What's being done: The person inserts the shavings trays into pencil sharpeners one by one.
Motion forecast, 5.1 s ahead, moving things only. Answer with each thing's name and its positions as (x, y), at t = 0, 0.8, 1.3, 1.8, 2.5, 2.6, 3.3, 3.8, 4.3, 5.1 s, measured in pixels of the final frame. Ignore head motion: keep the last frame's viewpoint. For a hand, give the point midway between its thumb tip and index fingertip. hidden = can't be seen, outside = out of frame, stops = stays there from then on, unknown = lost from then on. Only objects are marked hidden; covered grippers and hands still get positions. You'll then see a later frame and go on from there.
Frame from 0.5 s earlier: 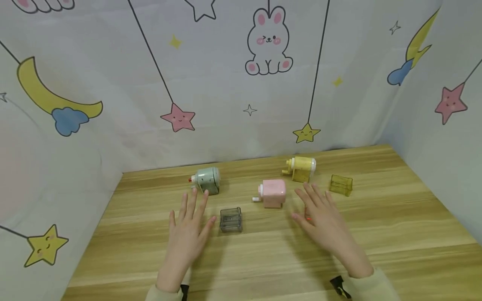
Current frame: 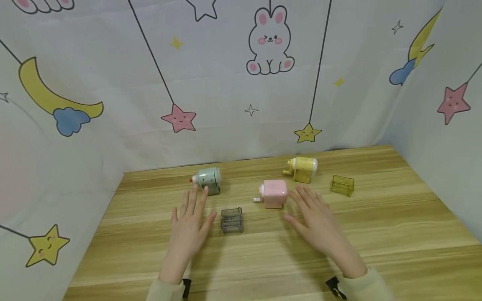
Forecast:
mint green pencil sharpener: (209, 181) (209, 181) (209, 181) (209, 181) (209, 181) (209, 181) (210, 180) (211, 181) (212, 186) (216, 194)
left hand: (208, 199) (207, 195) (207, 190) (207, 187) (210, 180) (211, 180) (211, 172) (213, 173) (215, 179) (218, 187)
right hand: (282, 202) (266, 206) (249, 214) (234, 216) (229, 214) (228, 215) (230, 220) (233, 217) (234, 215) (234, 213)

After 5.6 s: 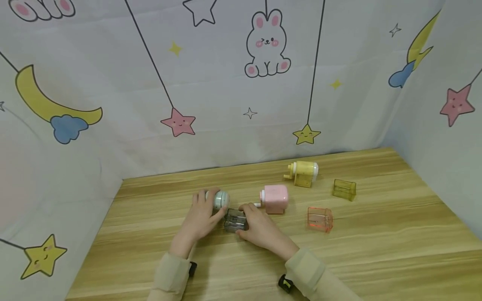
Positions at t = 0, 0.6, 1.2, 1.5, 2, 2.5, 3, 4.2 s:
mint green pencil sharpener: (218, 201) (219, 204) (220, 205) (220, 205) (222, 207) (223, 209) stops
left hand: (220, 196) (221, 199) (221, 200) (221, 200) (223, 202) stops

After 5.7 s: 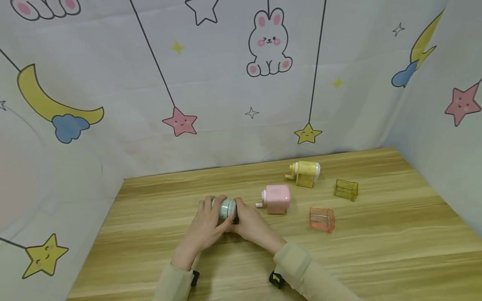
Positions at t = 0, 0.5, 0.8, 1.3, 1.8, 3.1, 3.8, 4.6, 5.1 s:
left hand: (226, 205) (226, 205) (226, 205) (226, 204) (224, 202) (251, 195) (264, 195) (276, 197) (276, 195)
right hand: (224, 213) (224, 213) (224, 213) (227, 210) (232, 213) (269, 197) (282, 199) (300, 206) (306, 210)

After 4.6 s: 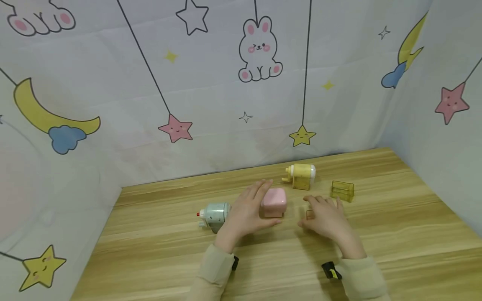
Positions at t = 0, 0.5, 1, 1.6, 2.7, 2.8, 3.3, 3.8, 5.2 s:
pink pencil sharpener: (273, 202) (274, 202) (274, 202) (275, 200) (276, 199) (276, 199) (278, 201) (280, 202) (286, 205)
clear orange-pink shavings tray: (312, 215) (314, 216) (315, 218) (318, 218) (311, 212) (310, 212) (304, 210) stops
left hand: (272, 200) (271, 198) (273, 199) (276, 198) (274, 195) (274, 195) (275, 196) (278, 197) (284, 201)
right hand: (296, 208) (303, 212) (305, 216) (310, 222) (304, 215) (303, 215) (299, 213) (295, 212) (293, 211)

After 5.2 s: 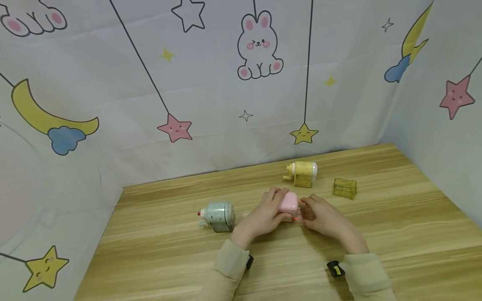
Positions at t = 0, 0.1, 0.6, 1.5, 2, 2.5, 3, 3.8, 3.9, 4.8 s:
right hand: (295, 210) (295, 210) (292, 211) (291, 208) (291, 203) (290, 202) (288, 202) (287, 208) stops

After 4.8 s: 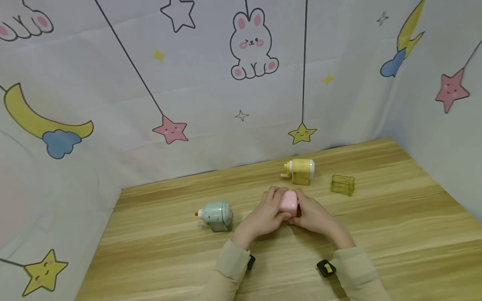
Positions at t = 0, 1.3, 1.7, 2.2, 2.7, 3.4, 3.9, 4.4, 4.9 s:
left hand: (285, 200) (281, 182) (281, 176) (284, 170) (293, 167) (298, 169) (299, 168) (297, 168) (302, 171)
right hand: (284, 207) (311, 194) (322, 188) (328, 185) (331, 183) (337, 184) (339, 185) (335, 185) (331, 186)

